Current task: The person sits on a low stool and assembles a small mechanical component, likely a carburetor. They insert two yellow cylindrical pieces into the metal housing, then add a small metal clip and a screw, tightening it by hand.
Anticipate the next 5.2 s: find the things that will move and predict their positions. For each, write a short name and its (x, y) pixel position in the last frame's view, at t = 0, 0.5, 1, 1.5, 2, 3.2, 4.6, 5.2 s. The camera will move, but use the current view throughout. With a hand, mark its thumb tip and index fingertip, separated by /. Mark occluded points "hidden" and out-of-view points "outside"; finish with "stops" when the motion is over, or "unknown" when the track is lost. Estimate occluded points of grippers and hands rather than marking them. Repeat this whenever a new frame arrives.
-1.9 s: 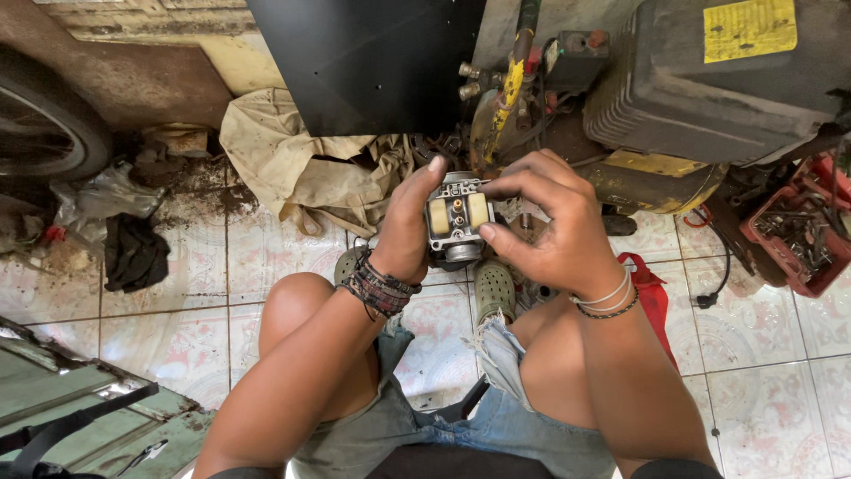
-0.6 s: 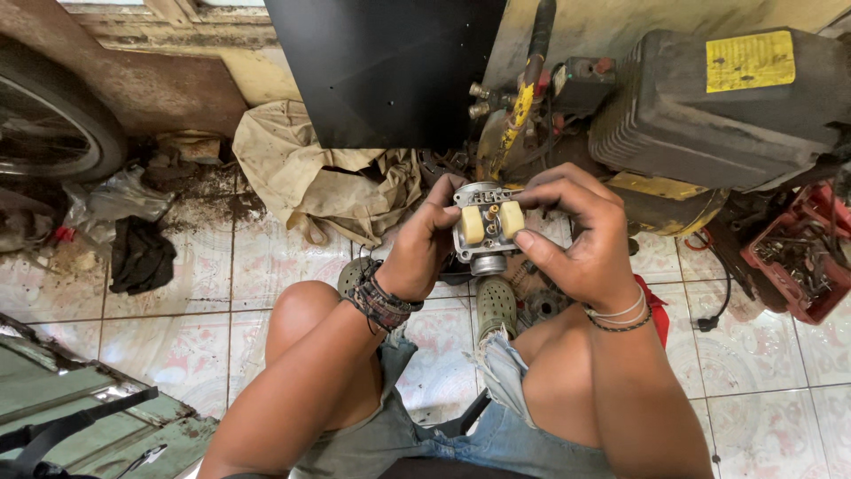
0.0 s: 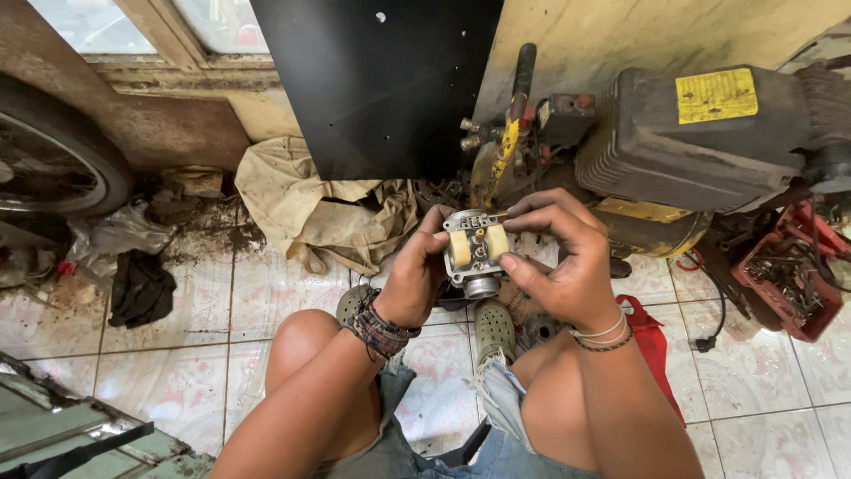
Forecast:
left hand: (447, 239)/(469, 218) (446, 238)/(464, 215) (446, 242)/(465, 215) (445, 239)/(463, 214) (440, 229)/(461, 201) (460, 247)/(483, 216) (446, 230)/(465, 211) (443, 232)/(458, 217)
right hand: (500, 254)/(510, 228) (502, 252)/(509, 222) (504, 255)/(509, 227) (505, 252)/(505, 224) (507, 244)/(508, 218) (525, 227)/(521, 239) (511, 229)/(511, 236) (506, 238)/(502, 223)

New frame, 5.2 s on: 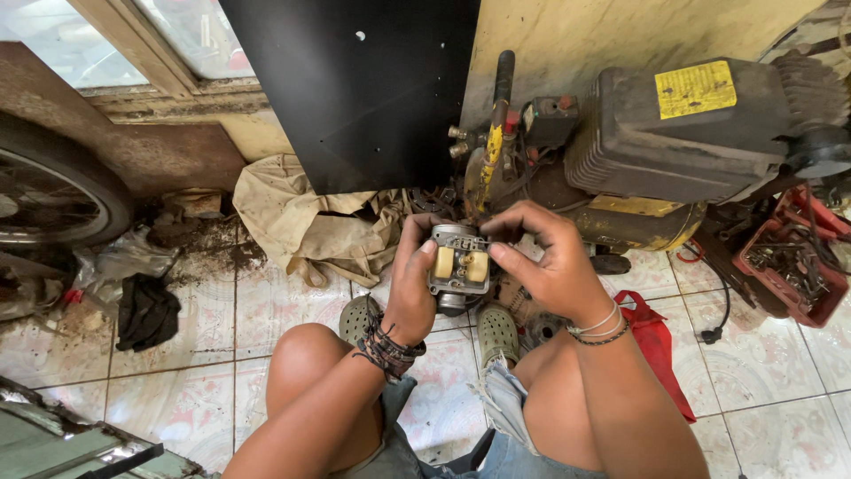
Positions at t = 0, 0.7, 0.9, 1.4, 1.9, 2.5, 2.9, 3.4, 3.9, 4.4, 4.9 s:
metal carburetor with yellow floats: (459, 266) (459, 268) (461, 272) (461, 275) (484, 273) (482, 268) stops
left hand: (429, 241)/(444, 225) (432, 243)/(449, 229) (433, 243)/(450, 233) (433, 242)/(452, 237) (468, 279)/(482, 212) (464, 272)/(476, 219) (468, 278)/(476, 220) (470, 276)/(470, 219) (477, 282)/(474, 219) stops
right hand: (490, 243)/(485, 228) (475, 288)/(469, 235) (474, 294)/(468, 238) (476, 295)/(471, 238) (512, 291)/(496, 235) (504, 283)/(495, 220) (523, 270)/(509, 211) (492, 286)/(505, 234) (499, 275)/(512, 242) (498, 273)/(513, 229) (522, 236)/(513, 227)

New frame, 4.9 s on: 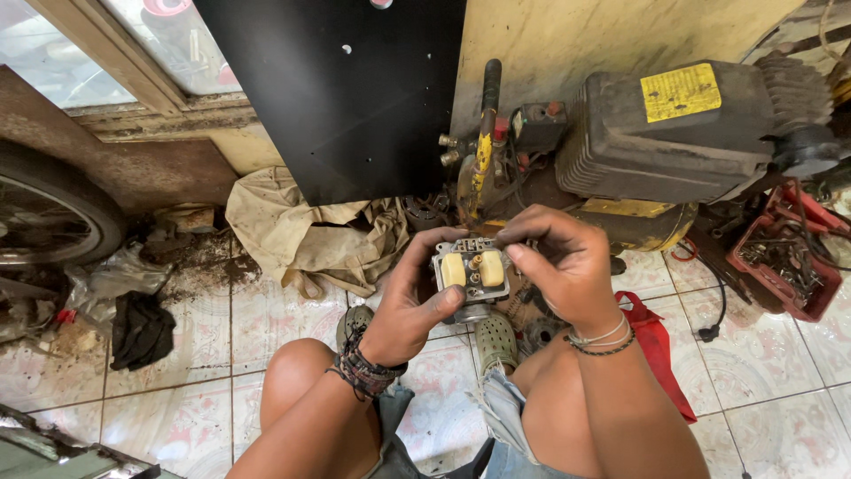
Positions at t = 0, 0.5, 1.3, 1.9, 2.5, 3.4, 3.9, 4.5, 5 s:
metal carburetor with yellow floats: (471, 273) (473, 276) (481, 282) (487, 282) (476, 278) (485, 284) stops
left hand: (465, 293)/(461, 232) (469, 295)/(465, 233) (473, 300)/(472, 242) (480, 304)/(474, 246) (475, 299)/(469, 234) (482, 311)/(478, 246) (483, 316)/(483, 247) stops
right hand: (511, 246)/(501, 236) (499, 243)/(503, 239) (501, 299)/(480, 243) (508, 293)/(484, 242) (496, 289)/(498, 252) (514, 248)/(516, 254) (514, 248)/(512, 260) (516, 244)/(517, 257) (518, 241)/(512, 253)

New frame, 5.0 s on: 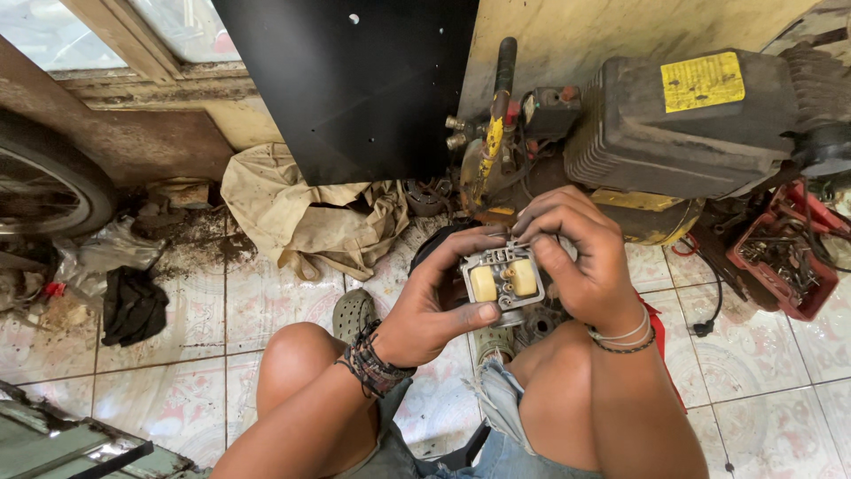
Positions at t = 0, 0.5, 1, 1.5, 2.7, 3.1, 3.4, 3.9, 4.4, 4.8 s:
metal carburetor with yellow floats: (501, 279) (501, 281) (497, 279) (480, 283) (479, 272) (478, 272) (481, 273) (479, 275) (481, 280) (484, 271)
left hand: (499, 310)/(499, 241) (500, 308)/(499, 240) (498, 304)/(500, 239) (471, 280)/(490, 229) (471, 270)/(472, 221) (472, 273)/(470, 224) (475, 274)/(467, 221) (474, 270)/(473, 223) (467, 261)/(476, 226) (499, 322)/(468, 221)
right hand: (535, 233)/(526, 244) (525, 242)/(522, 250) (524, 241)/(523, 250) (511, 252)/(511, 247) (508, 255)/(500, 247) (507, 253)/(499, 245) (510, 254)/(492, 239) (511, 259)/(482, 233) (511, 259)/(486, 238) (522, 256)/(495, 228)

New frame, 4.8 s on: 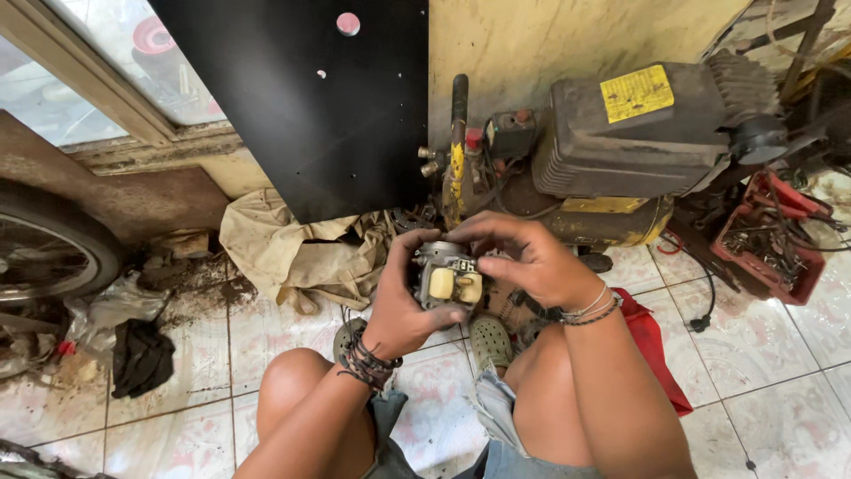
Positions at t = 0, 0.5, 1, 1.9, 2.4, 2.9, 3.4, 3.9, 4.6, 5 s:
metal carburetor with yellow floats: (447, 277) (434, 268) (421, 260) (402, 232) (436, 209) (464, 186) (457, 196) (460, 195) (487, 200) (450, 230)
left hand: (463, 320)/(431, 235) (466, 306)/(417, 222) (421, 264)/(408, 221) (438, 259)/(407, 187) (430, 172)/(451, 165) (469, 163)/(462, 170) (476, 155)/(469, 163) (476, 163)/(464, 174) (487, 257)/(551, 145) (487, 282)/(459, 175)
right hand: (478, 259)/(452, 237) (477, 263)/(453, 225) (446, 260)/(447, 243) (474, 209)/(440, 208) (493, 207)/(435, 209) (496, 236)/(431, 217) (498, 229)/(436, 227) (490, 222)/(437, 224) (521, 208)/(464, 176) (504, 200)/(461, 195)

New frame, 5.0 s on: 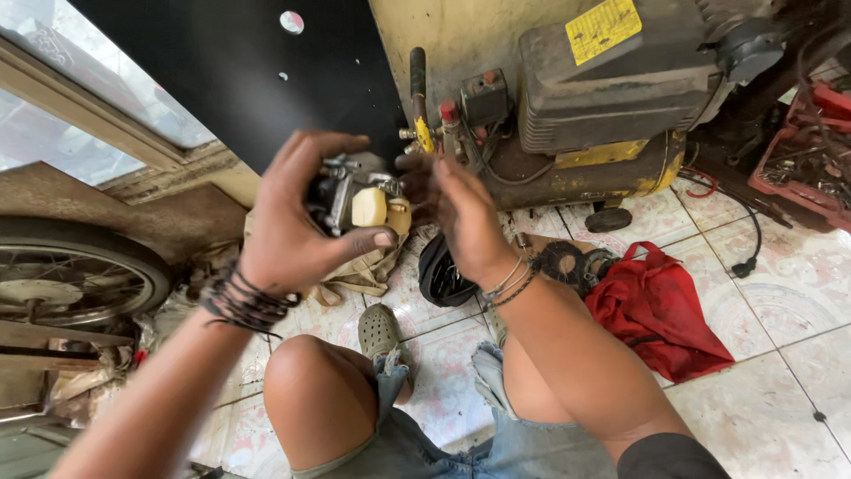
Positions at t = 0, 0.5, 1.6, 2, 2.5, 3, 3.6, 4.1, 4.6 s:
metal carburetor with yellow floats: (356, 200) (408, 256) (447, 265) (452, 276) (501, 253) (530, 258) (493, 231) (482, 231) (476, 223)
left hand: (393, 244)/(365, 147) (400, 250)/(389, 228) (434, 256)/(440, 239) (447, 259)/(446, 244) (496, 237)/(497, 230) (531, 245)/(529, 234) (497, 213)/(489, 204) (477, 224)/(467, 221) (471, 212)/(465, 206)
right hand: (437, 164)/(401, 167) (548, 141)/(508, 140) (572, 238)/(566, 229) (553, 219)/(547, 227) (571, 247)/(564, 243) (623, 297)/(607, 290) (532, 238)/(564, 208) (518, 265)/(521, 276) (503, 265)/(507, 265)

